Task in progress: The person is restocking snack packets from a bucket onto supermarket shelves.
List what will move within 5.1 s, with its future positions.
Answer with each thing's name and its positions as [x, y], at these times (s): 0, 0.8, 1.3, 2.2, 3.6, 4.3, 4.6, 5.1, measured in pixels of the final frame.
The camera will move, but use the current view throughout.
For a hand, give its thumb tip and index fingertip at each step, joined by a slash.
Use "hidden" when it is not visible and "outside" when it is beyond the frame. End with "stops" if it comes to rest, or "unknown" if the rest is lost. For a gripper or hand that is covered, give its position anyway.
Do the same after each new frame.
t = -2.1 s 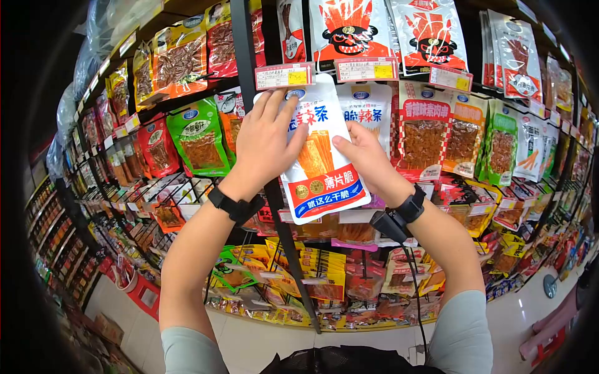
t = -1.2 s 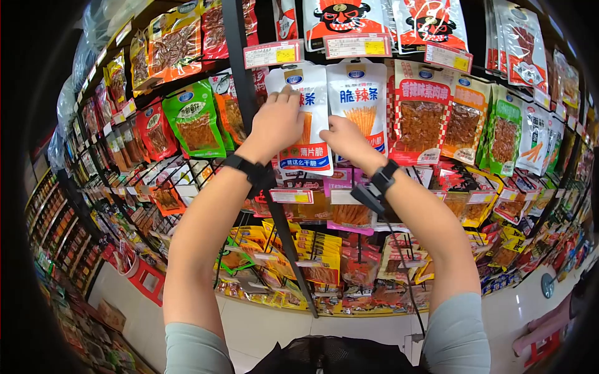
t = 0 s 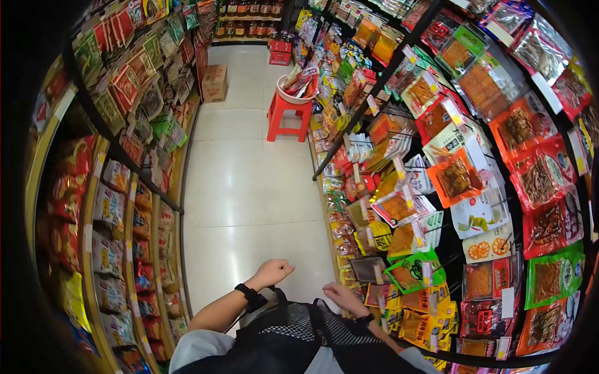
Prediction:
red checkered veggie skewer packet: hidden hidden hidden hidden [315, 44] [310, 75] [294, 109] [295, 204]
left hand: [293, 267]/[283, 273] [274, 138]/[266, 144] [297, 97]/[292, 101] [305, 72]/[301, 75] [304, 43]/[305, 45] [299, 72]/[306, 81] [284, 103]/[291, 115] [290, 190]/[294, 208]
right hand: [325, 292]/[324, 289] [297, 143]/[296, 147] [303, 108]/[302, 111] [318, 80]/[317, 82] [319, 45]/[319, 44] [301, 74]/[308, 79] [273, 105]/[280, 115] [272, 199]/[280, 215]

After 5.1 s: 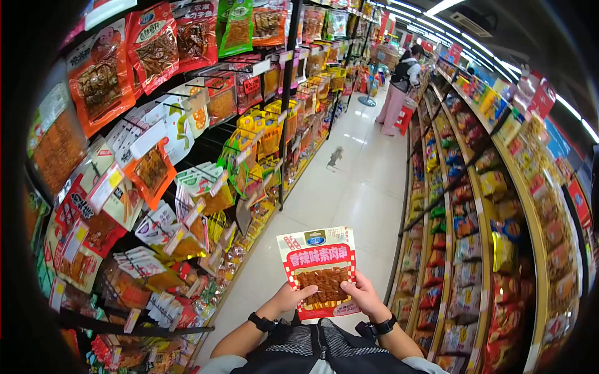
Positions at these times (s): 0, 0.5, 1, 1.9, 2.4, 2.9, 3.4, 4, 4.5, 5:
red checkered veggie skewer packet: [320, 273] [330, 180] [371, 128] [359, 79] [344, 50] [335, 26] [334, 24] [322, 25] [317, 25] [317, 25]
left hand: [316, 287]/[319, 274] [326, 185]/[330, 179] [372, 127]/[369, 125] [357, 81]/[355, 79] [344, 50]/[338, 43] [340, 20]/[340, 12] [337, 16]/[338, 10] [326, 16]/[326, 11] [344, 68]/[341, 67] [336, 129]/[342, 134]
right hand: [343, 282]/[339, 269] [348, 189]/[347, 179] [385, 133]/[382, 129] [368, 82]/[366, 79] [356, 52]/[349, 49] [341, 30]/[335, 25] [341, 26]/[336, 22] [328, 28]/[323, 25] [352, 62]/[350, 63] [333, 118]/[333, 121]

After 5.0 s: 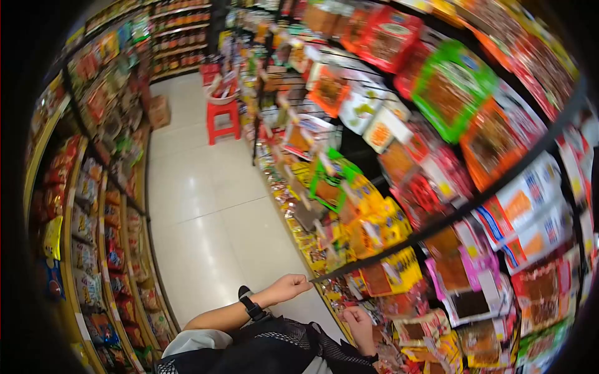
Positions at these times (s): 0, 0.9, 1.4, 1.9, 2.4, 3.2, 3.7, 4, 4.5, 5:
white Thick Kelp packet: hidden hidden hidden hidden hidden hidden [229, 81] [231, 70] [227, 58] [220, 69]
left hand: [312, 285]/[299, 292] [173, 177]/[171, 186] [184, 124]/[182, 128] [197, 93]/[195, 96] [193, 83]/[191, 86] [200, 71]/[199, 73] [210, 65]/[208, 66] [217, 66]/[215, 68] [224, 57]/[224, 61] [218, 64]/[218, 69]
right hand: [346, 313]/[343, 312] [210, 159]/[209, 163] [219, 119]/[219, 122] [221, 100]/[221, 103] [217, 89]/[217, 91] [227, 88]/[230, 89] [230, 81]/[231, 81] [236, 70]/[237, 69] [229, 58]/[229, 57] [217, 72]/[220, 74]

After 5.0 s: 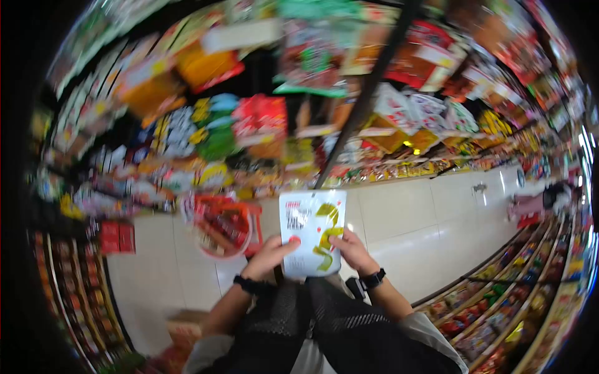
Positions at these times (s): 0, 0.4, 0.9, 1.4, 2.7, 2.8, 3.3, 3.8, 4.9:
white Thick Kelp packet: [312, 233] [422, 255] [462, 264] [494, 176] [512, 114] [515, 115] [503, 109] [495, 92] hidden
left hand: [297, 242]/[304, 239] [416, 261]/[419, 253] [459, 263]/[458, 261] [493, 174]/[493, 174] [500, 95]/[497, 90] [507, 96]/[504, 92] [487, 81]/[484, 79] [491, 101]/[489, 91] [413, 255]/[406, 257]
right hand: [330, 239]/[324, 232] [430, 263]/[427, 256] [466, 275]/[466, 270] [500, 186]/[496, 183] [518, 121]/[514, 120] [518, 120]/[514, 120] [512, 112]/[507, 111] [499, 111]/[498, 106] [411, 216]/[409, 217]

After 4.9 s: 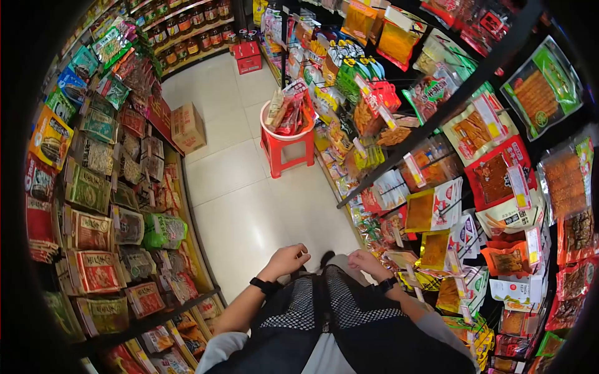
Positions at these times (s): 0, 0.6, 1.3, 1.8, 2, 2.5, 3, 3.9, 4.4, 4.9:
red and clear snack packet with black lettering: hidden hidden [295, 114] [294, 106] [298, 103] [296, 102] [313, 207] [387, 337] outside outside
left hand: [309, 257]/[305, 254] [242, 178]/[240, 181] [236, 102]/[235, 105] [240, 84]/[240, 87] [257, 87]/[257, 90] [278, 95]/[290, 101] [282, 191]/[304, 202] [380, 317]/[384, 325] outside outside
right hand: [350, 257]/[348, 258] [291, 164]/[291, 168] [286, 122]/[292, 125] [286, 111]/[292, 114] [293, 110]/[298, 113] [283, 117]/[291, 118] [274, 208]/[304, 218] [372, 335]/[378, 340] outside outside

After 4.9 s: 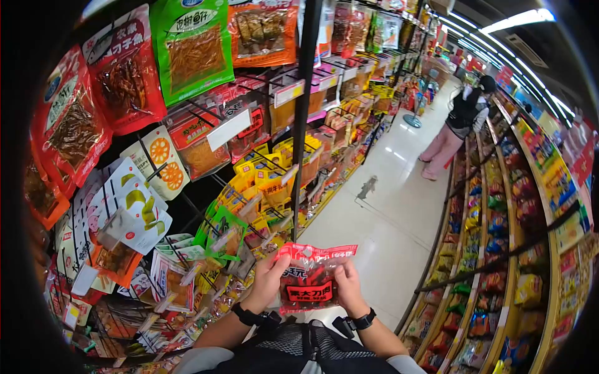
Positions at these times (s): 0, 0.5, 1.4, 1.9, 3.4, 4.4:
red and clear snack packet with black lettering: [311, 277] [281, 142] [288, 125] [282, 125] [294, 114] [296, 114]
left hand: [287, 256]/[297, 254] [257, 129]/[262, 128] [271, 114]/[275, 118] [264, 108]/[268, 109] [287, 100]/[274, 99] [278, 100]/[270, 95]
right hand: [338, 265]/[330, 263] [308, 127]/[301, 128] [315, 115]/[310, 122] [310, 111]/[304, 116] [314, 106]/[309, 114] [310, 104]/[302, 111]

